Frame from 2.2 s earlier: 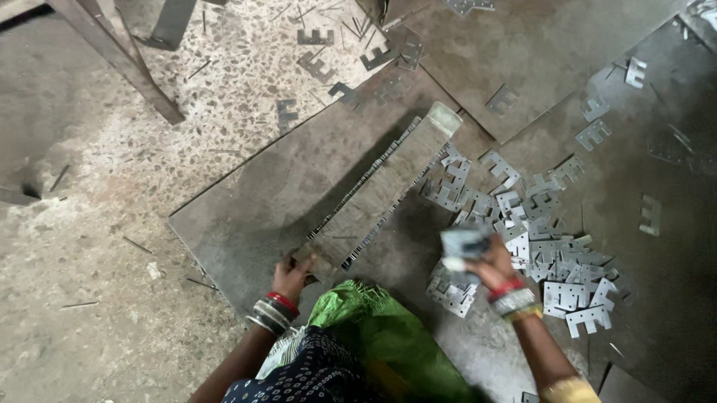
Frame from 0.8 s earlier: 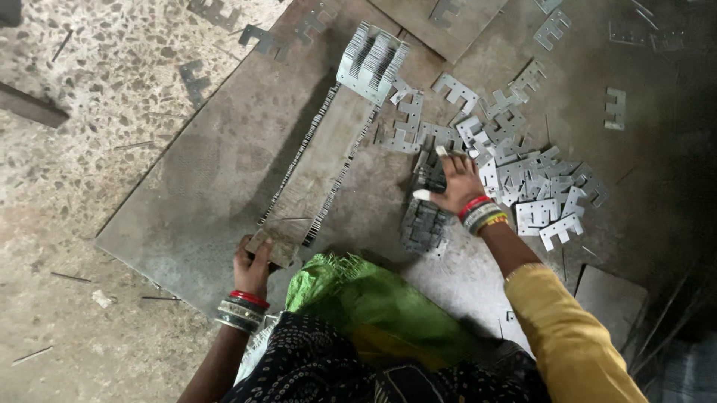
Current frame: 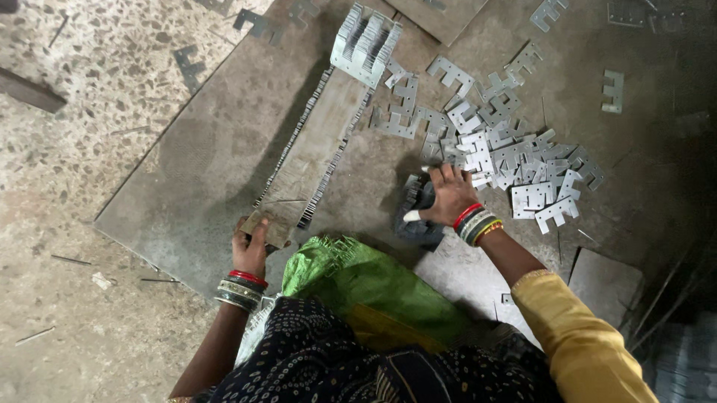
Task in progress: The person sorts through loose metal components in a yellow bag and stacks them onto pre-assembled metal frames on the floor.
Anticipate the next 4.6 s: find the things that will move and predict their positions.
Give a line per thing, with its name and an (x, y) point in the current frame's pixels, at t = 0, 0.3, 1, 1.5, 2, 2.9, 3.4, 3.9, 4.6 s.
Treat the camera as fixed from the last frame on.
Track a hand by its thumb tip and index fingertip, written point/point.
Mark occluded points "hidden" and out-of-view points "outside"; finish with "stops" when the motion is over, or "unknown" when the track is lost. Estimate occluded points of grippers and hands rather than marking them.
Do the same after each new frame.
stack of E-shaped metal plates: (419, 210) (406, 217) (352, 145) (345, 71) (359, 59) stops
loose bunch of E-shaped metal plates: hidden hidden hidden hidden hidden hidden hidden (431, 120) (463, 137)
left hand: (263, 221)/(264, 220) (262, 222)/(263, 220) (267, 230)/(269, 227) (272, 233)/(277, 231) (271, 236)/(272, 254) (370, 196)/(358, 185) (418, 109)/(416, 94) (433, 117)/(429, 115) (444, 134)/(447, 134)
right hand: (409, 218)/(431, 167) (414, 246)/(420, 197) (354, 171)/(365, 140) (343, 108)/(353, 49) (400, 101)/(400, 77) (446, 180)/(451, 173) (446, 192)/(451, 184) (516, 160)/(515, 151) (467, 158)/(469, 151)

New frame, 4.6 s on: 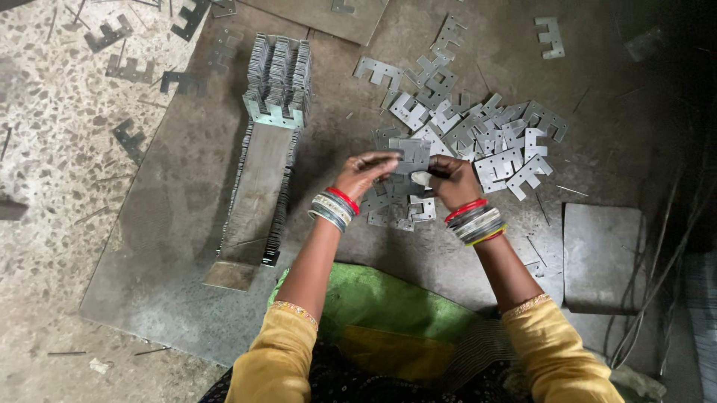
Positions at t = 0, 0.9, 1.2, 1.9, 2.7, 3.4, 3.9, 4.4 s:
loose bunch of E-shaped metal plates: (408, 156) (371, 199) (389, 195) (376, 197) (376, 200) (368, 201) (350, 200) (348, 203)
left hand: (386, 158)/(393, 155) (372, 183)/(375, 166) (378, 189)/(380, 169) (370, 180)/(384, 172) (363, 175)/(381, 172) (332, 169)/(368, 164) (313, 176)/(348, 166) (315, 177)/(345, 168)
right hand: (417, 176)/(418, 168) (430, 180)/(433, 165) (443, 160)/(458, 150) (449, 165)/(447, 148) (424, 197)/(427, 174) (416, 194)/(419, 179) (394, 165)/(413, 147) (389, 170)/(399, 153)

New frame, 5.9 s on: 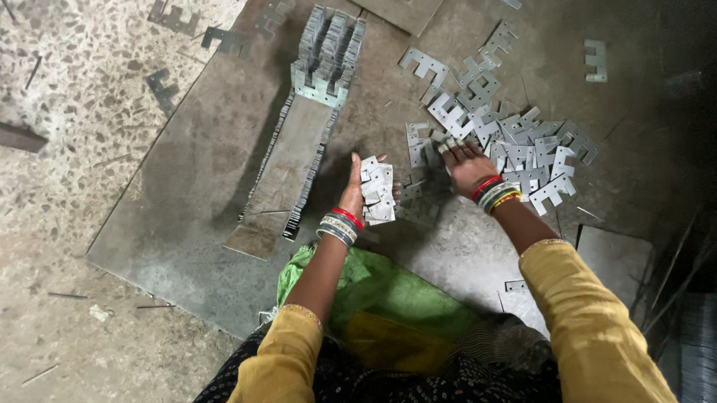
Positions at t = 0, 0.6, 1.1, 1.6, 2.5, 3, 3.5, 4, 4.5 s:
loose bunch of E-shaped metal plates: (378, 190) (381, 190) (376, 185) (367, 188) (375, 194) (382, 193) (385, 192) (399, 201) (427, 203)
left hand: (353, 156)/(387, 158) (378, 166)/(384, 157) (364, 164)/(375, 165) (346, 160)/(374, 166) (334, 162)/(380, 168) (346, 159)/(391, 170) (356, 156)/(392, 170) (380, 163)/(403, 178) (413, 165)/(442, 183)
right hand: (453, 166)/(448, 146) (445, 129)/(447, 107) (418, 160)/(429, 146) (417, 163)/(418, 145) (431, 188)/(433, 171) (428, 214)/(427, 200) (419, 211)/(420, 188) (471, 202)/(463, 189) (522, 179)/(529, 153)

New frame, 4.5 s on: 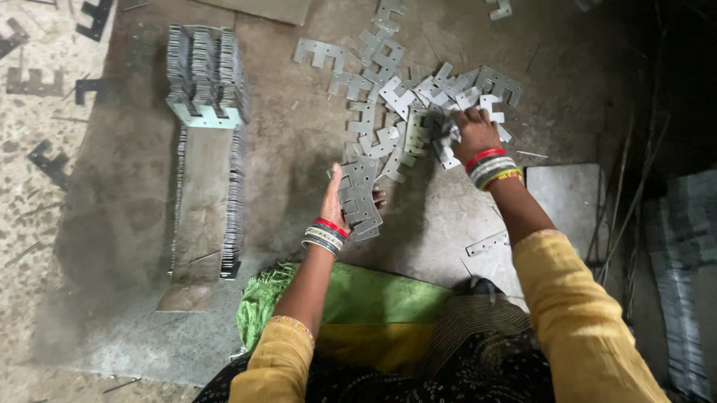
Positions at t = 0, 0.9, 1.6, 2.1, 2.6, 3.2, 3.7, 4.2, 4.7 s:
loose bunch of E-shaped metal plates: (360, 198) (366, 206) (357, 202) (356, 204) (346, 205) (347, 203) (347, 202) (350, 201) (360, 201)
left hand: (332, 165)/(370, 174) (361, 182)/(379, 189) (332, 173)/(366, 181) (330, 177)/(355, 178) (316, 176)/(354, 179) (321, 181)/(353, 182) (325, 180)/(354, 181) (340, 181)/(359, 183) (337, 181)/(356, 180)
right hand: (453, 142)/(453, 115) (434, 146)/(413, 135) (412, 158)/(388, 151) (394, 173)/(388, 151) (400, 183)/(387, 163) (395, 147)/(401, 131) (417, 150)/(408, 133) (408, 175)/(408, 155) (482, 150)/(476, 120)

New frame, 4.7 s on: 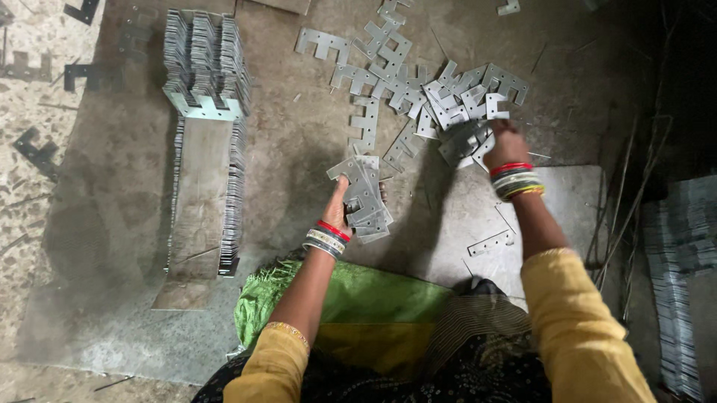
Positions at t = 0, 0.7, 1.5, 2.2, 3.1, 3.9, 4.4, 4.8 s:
loose bunch of E-shaped metal plates: (364, 197) (367, 198) (372, 208) (371, 205) (369, 211) (378, 210) (373, 206) (375, 198)
left hand: (342, 177)/(360, 176) (350, 175)/(371, 179) (352, 178)/(380, 188) (356, 178)/(377, 185) (355, 180)/(379, 188) (369, 190)/(386, 191) (364, 187)/(383, 190) (369, 187)/(374, 181)
right hand: (487, 150)/(483, 119) (446, 183)/(435, 165) (432, 157)/(416, 138) (477, 167)/(456, 161) (432, 162)/(449, 144) (454, 131)/(464, 123) (464, 127)/(474, 119) (456, 175)/(449, 166)

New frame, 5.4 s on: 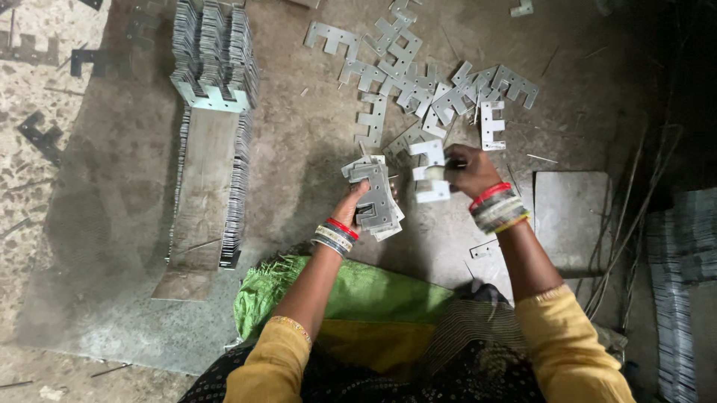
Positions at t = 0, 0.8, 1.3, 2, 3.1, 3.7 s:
loose bunch of E-shaped metal plates: (374, 196) (346, 186) (327, 186) (328, 187) (371, 193) (368, 201)
left hand: (364, 182)/(375, 177) (342, 180)/(345, 173) (322, 177)/(328, 169) (322, 177)/(325, 167) (371, 182)/(371, 173) (368, 192)/(374, 185)
right hand: (444, 174)/(443, 158) (455, 194)/(449, 160) (459, 206)/(459, 169) (390, 159)/(382, 146) (470, 241)/(465, 223) (464, 186)/(462, 171)

